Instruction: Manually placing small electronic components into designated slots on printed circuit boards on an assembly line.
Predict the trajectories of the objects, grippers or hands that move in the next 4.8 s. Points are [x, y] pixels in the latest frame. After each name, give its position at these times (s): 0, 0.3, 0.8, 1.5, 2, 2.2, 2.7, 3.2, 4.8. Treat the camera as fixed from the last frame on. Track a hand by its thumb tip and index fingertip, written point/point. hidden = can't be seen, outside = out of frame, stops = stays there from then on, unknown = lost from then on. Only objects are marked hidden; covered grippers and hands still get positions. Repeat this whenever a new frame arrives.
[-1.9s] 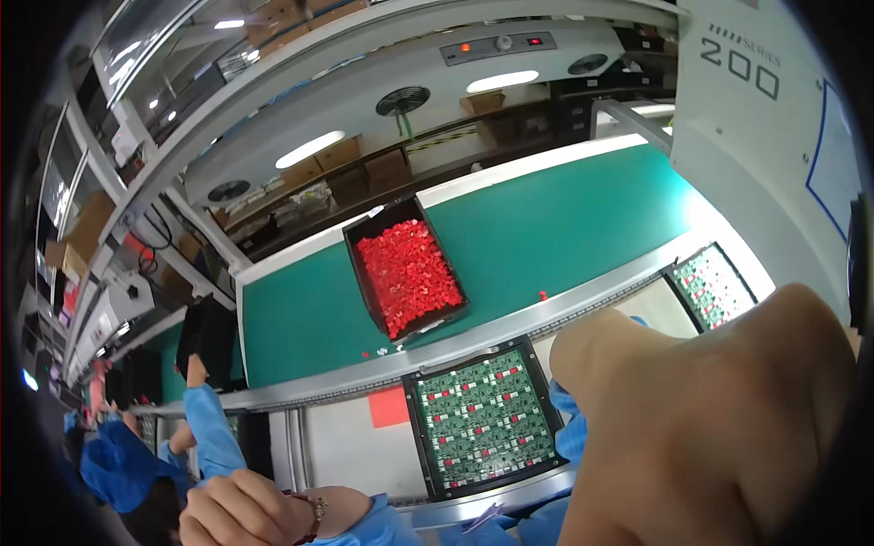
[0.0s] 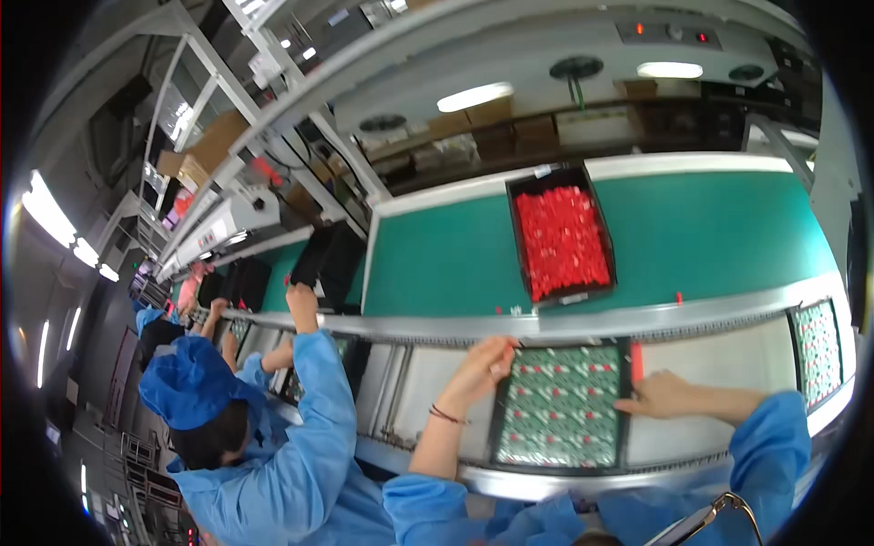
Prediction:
green circuit board panel in black carrier: [561, 407] [519, 397] stops
small red connector: hidden hidden hidden hidden hidden hidden hidden [593, 387] [616, 383]
small red connector: hidden hidden hidden [492, 336] [527, 355] [527, 354] hidden hidden hidden
left hand: [502, 341]/[514, 345] [469, 339]/[477, 333] [487, 346]/[490, 340] [499, 340]/[501, 335] [524, 358]/[522, 353] [524, 357]/[522, 353] [518, 357]/[516, 354] [519, 349]/[517, 348] [538, 350]/[536, 348]
right hand: [617, 410]/[644, 406] [550, 294]/[556, 284] [528, 271]/[523, 259] [527, 262]/[526, 256] [529, 260]/[527, 254] [531, 257]/[526, 251] [536, 261]/[532, 255] [598, 387]/[596, 381] [620, 385]/[618, 380]

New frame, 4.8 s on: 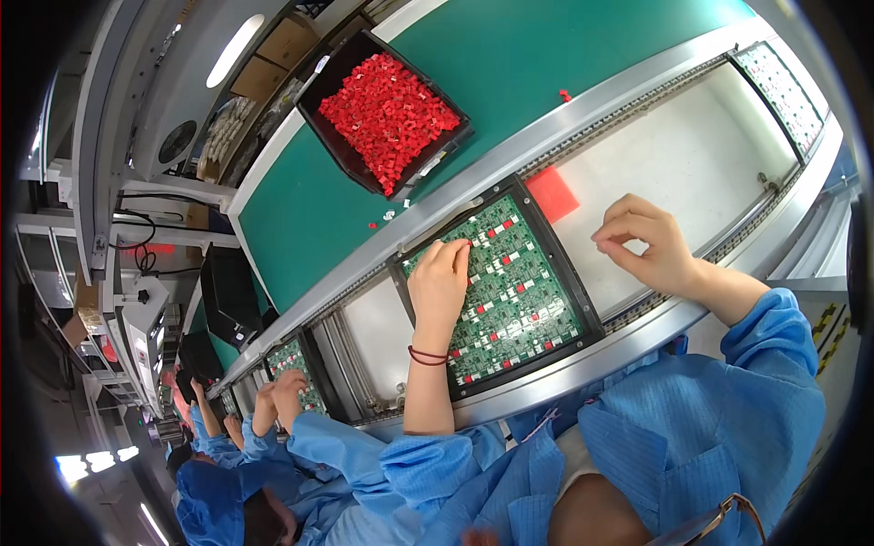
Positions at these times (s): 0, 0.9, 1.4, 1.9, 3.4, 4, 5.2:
small red connector: [598, 244] [557, 305] [544, 329] [550, 353] [484, 273] [492, 293] [480, 281]
small red connector: hidden hidden hidden hidden [370, 299] [368, 304] [390, 306]
left hand: [465, 249]/[462, 248] outside outside [377, 383]/[385, 367] [358, 304]/[368, 294] [364, 308]/[377, 307] [387, 310]/[391, 305]
right hand: [606, 245]/[599, 240] [562, 305]/[554, 304] [547, 332]/[544, 330] [558, 356]/[553, 353] [494, 272]/[486, 265] [493, 296]/[487, 286] [484, 282]/[471, 270]

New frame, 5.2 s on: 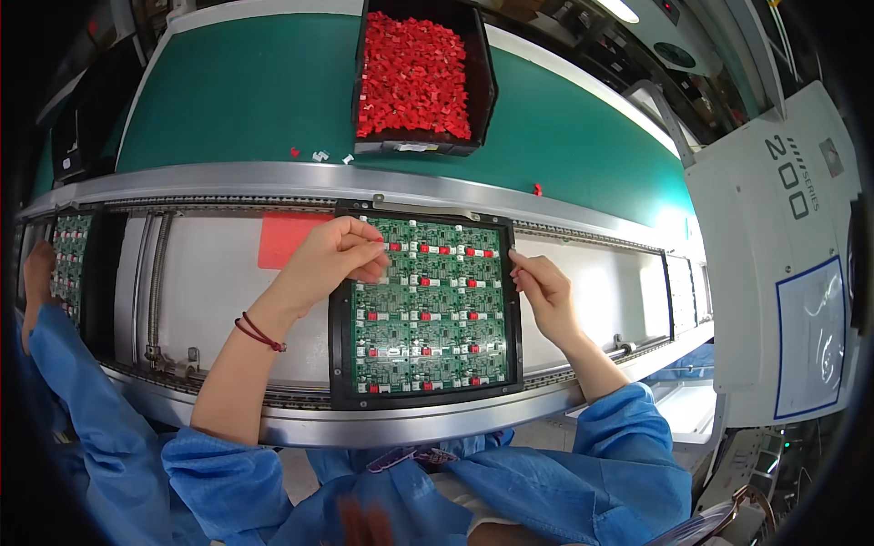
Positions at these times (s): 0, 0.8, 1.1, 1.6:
small red connector: [515, 276] [497, 265] [496, 271] [494, 273]
small red connector: [381, 243] [395, 263] [399, 272] [398, 273]
left hand: [378, 245]/[378, 243] [389, 274]/[387, 268] [394, 280]/[394, 276] [396, 281]/[397, 275]
right hand: [519, 279]/[510, 259] [501, 276]/[498, 260] stops

